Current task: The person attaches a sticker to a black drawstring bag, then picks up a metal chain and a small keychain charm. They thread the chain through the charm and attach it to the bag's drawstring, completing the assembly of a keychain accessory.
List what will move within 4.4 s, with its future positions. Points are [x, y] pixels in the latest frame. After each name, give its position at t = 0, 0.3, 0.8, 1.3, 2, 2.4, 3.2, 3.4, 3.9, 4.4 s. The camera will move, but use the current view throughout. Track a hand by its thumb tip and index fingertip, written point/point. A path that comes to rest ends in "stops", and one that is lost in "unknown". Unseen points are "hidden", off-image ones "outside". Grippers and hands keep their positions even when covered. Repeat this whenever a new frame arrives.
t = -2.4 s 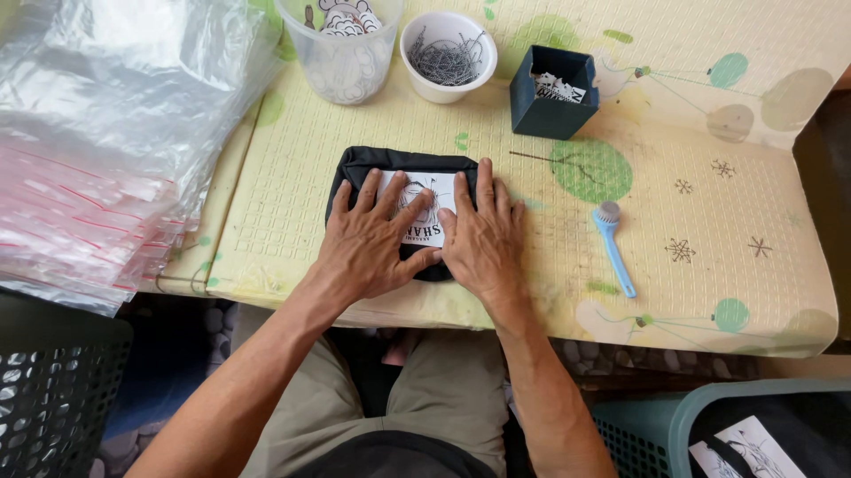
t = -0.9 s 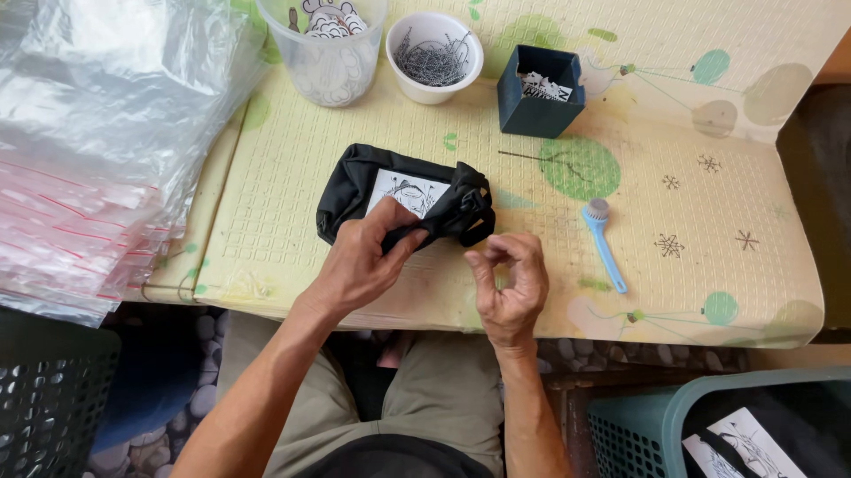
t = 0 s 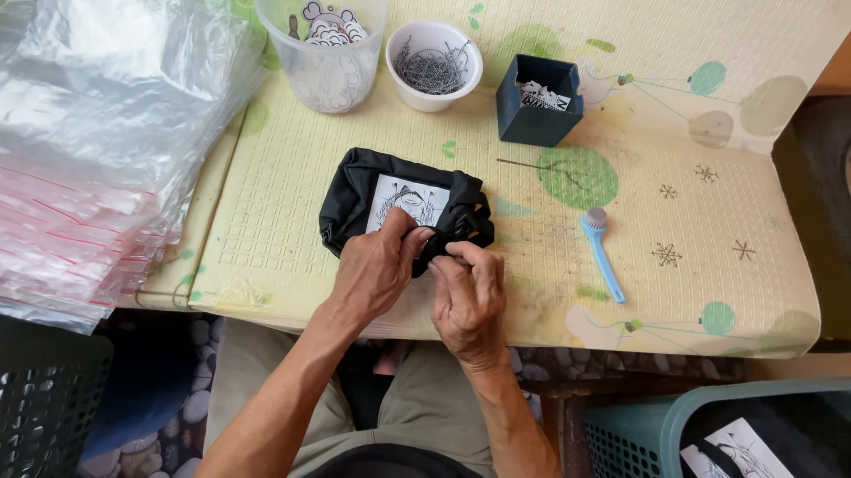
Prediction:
left hand: [427, 233]/[411, 236] [430, 242]/[410, 241] [449, 273]/[433, 265] [453, 288]/[450, 264] [377, 262]/[355, 239] [327, 257]/[326, 235] [325, 268]/[335, 247] stops
right hand: [437, 259]/[434, 259] [459, 254]/[457, 256] [471, 250]/[473, 252] [457, 248]/[481, 230] [464, 250]/[487, 236] [461, 249]/[485, 236] [340, 274]/[348, 264] [341, 276]/[348, 267] [342, 278]/[346, 270] [338, 273]/[343, 273]

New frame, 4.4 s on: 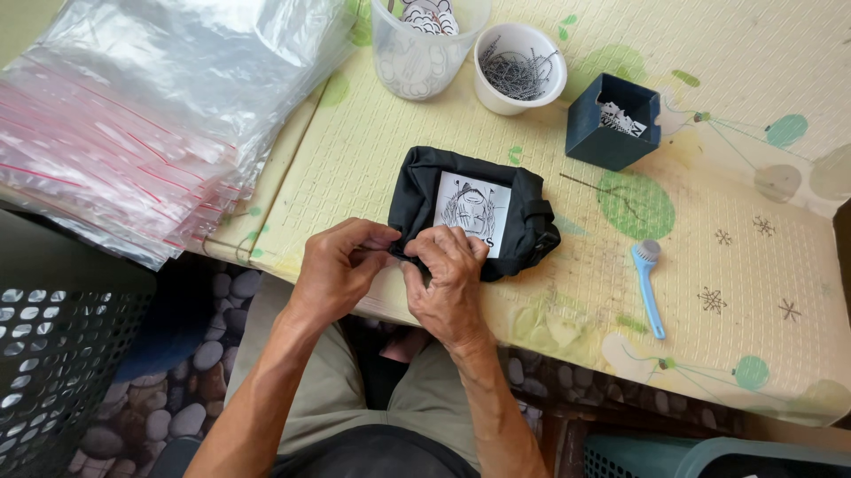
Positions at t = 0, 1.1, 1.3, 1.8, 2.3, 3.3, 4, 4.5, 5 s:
left hand: [390, 256]/[396, 238] [413, 220]/[400, 219] [409, 212]/[425, 202] [470, 247]/[451, 191] [470, 248]/[455, 191] [446, 233]/[439, 194] stops
right hand: [399, 259]/[406, 260] [523, 236]/[535, 221] [525, 245]/[528, 206] [476, 247]/[523, 221] [533, 190]/[544, 178] [538, 78]/[541, 72] [535, 80]/[528, 84] [536, 80]/[533, 88] [559, 45]/[562, 37]

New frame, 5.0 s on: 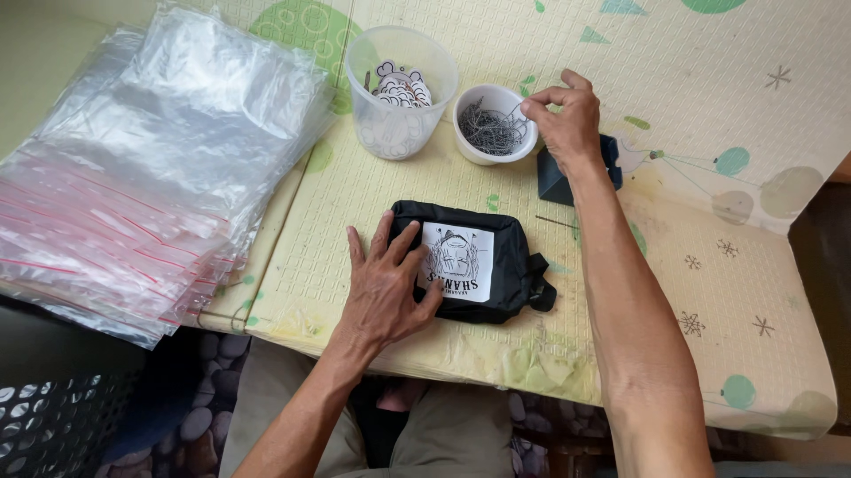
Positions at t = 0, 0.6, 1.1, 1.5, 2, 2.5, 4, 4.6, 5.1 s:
thin grey tag string: [516, 117] [509, 194] [434, 277] [438, 278] [438, 276] [443, 275] [451, 283] stops
brown skull-and-crossbones tag: hidden hidden hidden hidden [390, 91] [450, 97] [458, 245] stops
small NAWRI lettering tag: hidden hidden hidden hidden hidden hidden [604, 163] [477, 247] [467, 263]
left hand: [438, 284]/[427, 249] [438, 267]/[422, 233] [420, 263]/[428, 255] [429, 270]/[430, 257] [428, 268]/[429, 254] [431, 267]/[432, 253] [432, 269]/[442, 269] stops
right hand: [523, 106]/[525, 100] [509, 194]/[507, 198] [429, 121]/[435, 124] [411, 96]/[395, 101] [390, 98]/[387, 88] [467, 89]/[463, 92] [625, 157]/[621, 155] [480, 229]/[467, 229] [457, 233]/[448, 237]

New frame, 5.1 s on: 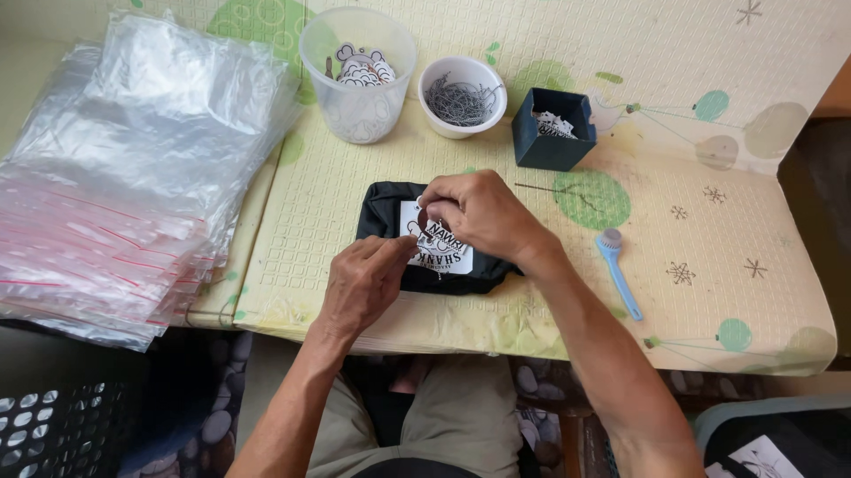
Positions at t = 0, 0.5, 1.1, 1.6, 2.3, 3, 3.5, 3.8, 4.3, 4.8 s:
thin grey tag string: [431, 258] [464, 273] [467, 305] [466, 307] [464, 310] [463, 305] stops
left hand: [402, 248]/[415, 247] [446, 246]/[447, 234] [499, 263]/[479, 239] [494, 263]/[484, 238] [447, 305]/[460, 268] [448, 288]/[452, 262] [444, 291]/[458, 255] [443, 290]/[452, 260] [440, 288]/[450, 259] [440, 284]/[447, 259]
right hand: [426, 207]/[417, 212] [460, 262]/[459, 254] [477, 291]/[478, 292] [462, 304]/[466, 303] [478, 319]/[482, 313] [474, 316]/[475, 309] [476, 316]/[477, 306] [477, 315]/[473, 306] [489, 295]/[472, 302] [479, 321]/[479, 309]

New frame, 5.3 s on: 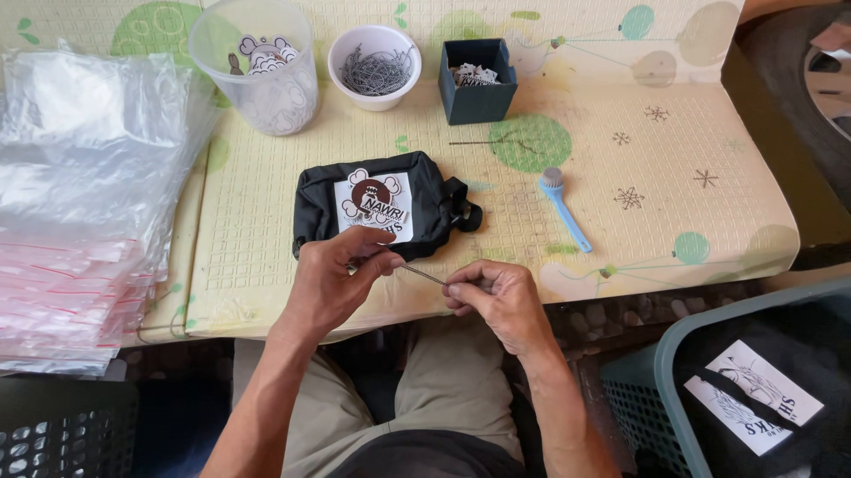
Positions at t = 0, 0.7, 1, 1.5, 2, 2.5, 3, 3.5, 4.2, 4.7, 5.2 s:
thin grey tag string: [423, 274] [449, 277] [454, 268] [460, 274] [478, 264] [475, 251] [469, 253] [461, 255] [446, 258] [447, 256] [440, 250]
left hand: [395, 259]/[394, 239] [422, 269]/[427, 247] [455, 268]/[443, 255] [462, 275]/[446, 268] [439, 229]/[437, 225] [431, 245]/[438, 231] [419, 251]/[442, 238] [416, 253]/[441, 248] [415, 230]/[434, 240] [415, 246]/[425, 251] [407, 253]/[420, 242]
right hand: [448, 288]/[446, 279] [461, 279]/[454, 266] [454, 283]/[457, 260] [459, 283]/[461, 272] [485, 263]/[481, 265] [481, 254]/[480, 257] [476, 251]/[475, 254] [467, 254]/[469, 258] [448, 258]/[450, 259] [453, 257]/[454, 259] [444, 251]/[444, 254]

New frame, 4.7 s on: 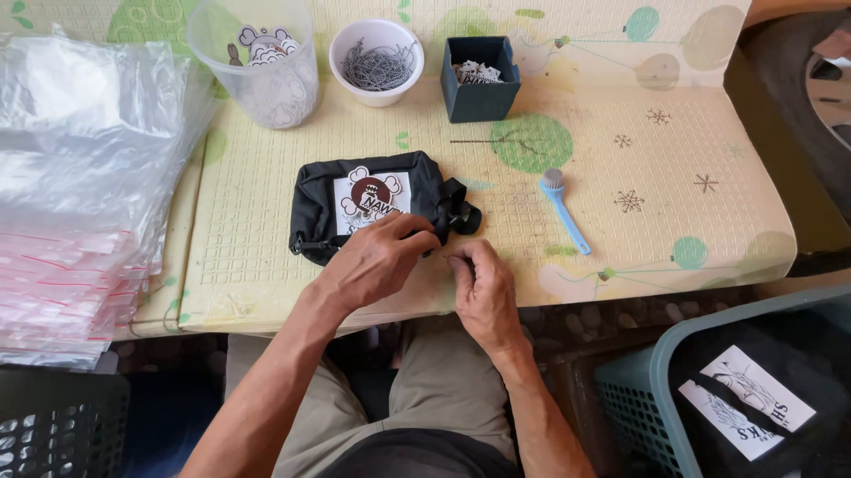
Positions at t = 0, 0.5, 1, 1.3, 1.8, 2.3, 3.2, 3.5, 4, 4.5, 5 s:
thin grey tag string: [447, 256] [440, 250] [419, 244] [416, 242] [416, 241] [415, 240] [417, 238] [417, 238] [419, 240] [428, 246] [420, 249]
left hand: [415, 245]/[425, 251] [407, 252]/[420, 241] [406, 247]/[413, 238] [401, 243]/[406, 239] [407, 238]/[410, 235] [406, 241]/[407, 240] [407, 241]/[408, 241] [408, 244]/[408, 242] [408, 249]/[410, 244] [415, 245]/[413, 239] [419, 243]/[415, 247]
right hand: [453, 257]/[453, 259] [444, 250]/[444, 253] [424, 245]/[421, 249] [423, 244]/[418, 247] [421, 243]/[422, 249] [421, 242]/[423, 248] [423, 243]/[423, 242] [421, 242]/[419, 237] [424, 243]/[422, 236] [434, 251]/[438, 240] [419, 256]/[420, 254]

